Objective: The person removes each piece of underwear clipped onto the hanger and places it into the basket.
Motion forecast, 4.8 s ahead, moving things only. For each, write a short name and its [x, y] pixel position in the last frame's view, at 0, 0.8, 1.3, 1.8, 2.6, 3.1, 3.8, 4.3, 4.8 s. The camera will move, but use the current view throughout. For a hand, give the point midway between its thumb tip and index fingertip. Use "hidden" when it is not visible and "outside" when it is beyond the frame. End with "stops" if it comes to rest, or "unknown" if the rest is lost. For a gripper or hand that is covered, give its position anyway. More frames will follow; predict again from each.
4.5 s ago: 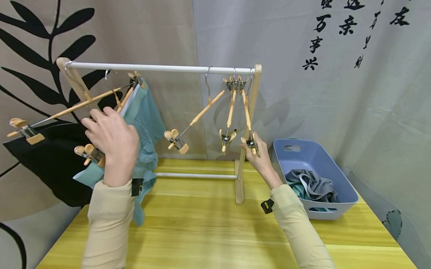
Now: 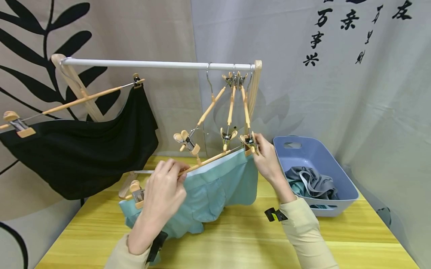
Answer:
teal underwear: [201, 194] [205, 197] [208, 199] [210, 200] [210, 201] [210, 207] [184, 229] [183, 229] [179, 228]
wooden clip hanger: [199, 165] [208, 168] [211, 170] [213, 172] [213, 172] [213, 171] [213, 172] [218, 176] [222, 175]
left hand: [183, 172] [191, 173] [193, 173] [195, 174] [195, 174] [195, 173] [193, 175] [201, 177] [177, 164]
right hand: [245, 141] [251, 147] [257, 150] [260, 152] [262, 151] [262, 151] [248, 151] [223, 176] [228, 174]

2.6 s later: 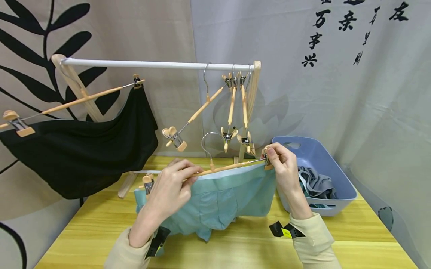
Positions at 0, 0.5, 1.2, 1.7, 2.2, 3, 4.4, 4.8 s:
teal underwear: [210, 200] [210, 206] [184, 228] [183, 228] [179, 227] [181, 223] [185, 232] [185, 232]
wooden clip hanger: [213, 171] [213, 171] [213, 172] [218, 175] [221, 175] stops
left hand: [194, 173] [195, 173] [193, 174] [201, 177] [177, 164] [173, 169] stops
right hand: [261, 151] [262, 150] [247, 151] [222, 175] [228, 173] [231, 173] unknown

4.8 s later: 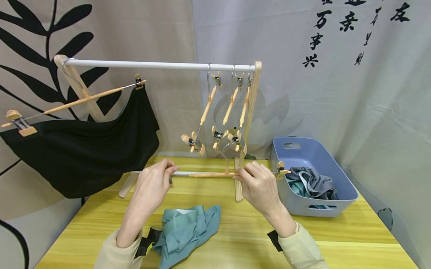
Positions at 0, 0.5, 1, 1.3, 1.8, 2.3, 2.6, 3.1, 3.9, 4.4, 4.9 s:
teal underwear: [187, 232] [187, 232] [187, 232] [187, 232] [176, 237] [184, 238] [196, 231] [233, 186] [305, 162] [298, 174] [301, 177]
wooden clip hanger: [226, 175] [223, 175] [219, 176] [217, 174] [214, 173] [209, 171] [203, 170] [186, 160] [169, 154] [162, 146] [158, 139]
left hand: [172, 169] [181, 166] [200, 179] [196, 177] [193, 177] [189, 175] [183, 174] [166, 167] [149, 162] [141, 156] [137, 148]
right hand: [230, 173] [228, 173] [223, 175] [203, 194] [167, 234] [183, 237] [200, 226] [238, 186] [310, 157] [304, 170] [295, 163]

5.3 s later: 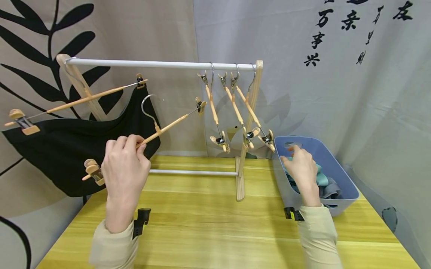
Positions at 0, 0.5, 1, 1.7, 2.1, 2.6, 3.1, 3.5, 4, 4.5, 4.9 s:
wooden clip hanger: [159, 133] [160, 131] [162, 130] [159, 126] [158, 120] [164, 104] [166, 97] [170, 101] [178, 102] [189, 102] [200, 103]
left hand: [138, 143] [139, 141] [142, 140] [139, 138] [138, 131] [145, 115] [150, 109] [155, 113] [166, 114] [176, 110] [191, 109]
right hand: [280, 153] [261, 147] [248, 141] [242, 144] [242, 143] [243, 146] [242, 143] [242, 140] [243, 142] [245, 138] [242, 137]

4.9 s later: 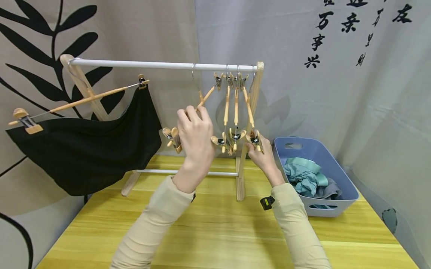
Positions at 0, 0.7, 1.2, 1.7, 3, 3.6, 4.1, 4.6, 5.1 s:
black underwear: [91, 151] [91, 151] [91, 151] [91, 151] [91, 151] [91, 151] [117, 150] [120, 147] [125, 151]
wooden clip hanger: [92, 98] [92, 98] [92, 98] [92, 98] [93, 98] [93, 98] [95, 99] [96, 94] [101, 97]
left hand: [192, 110] [209, 125] [203, 136] unknown

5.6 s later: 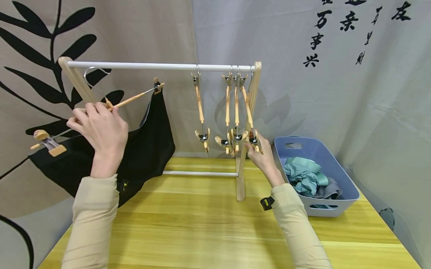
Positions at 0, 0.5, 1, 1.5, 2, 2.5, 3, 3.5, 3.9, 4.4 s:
black underwear: [128, 161] [138, 172] [145, 177] [152, 185] [157, 190] [163, 193] [167, 193] [175, 196] [182, 197] [188, 202]
wooden clip hanger: [111, 108] [124, 119] [134, 132] [143, 140] [150, 145] [158, 148] [164, 149] [172, 154] [179, 156] [187, 160]
left hand: [106, 107] [118, 118] [130, 131] [139, 139] [147, 144] [154, 147] [161, 149] [168, 153] [177, 156] [185, 161]

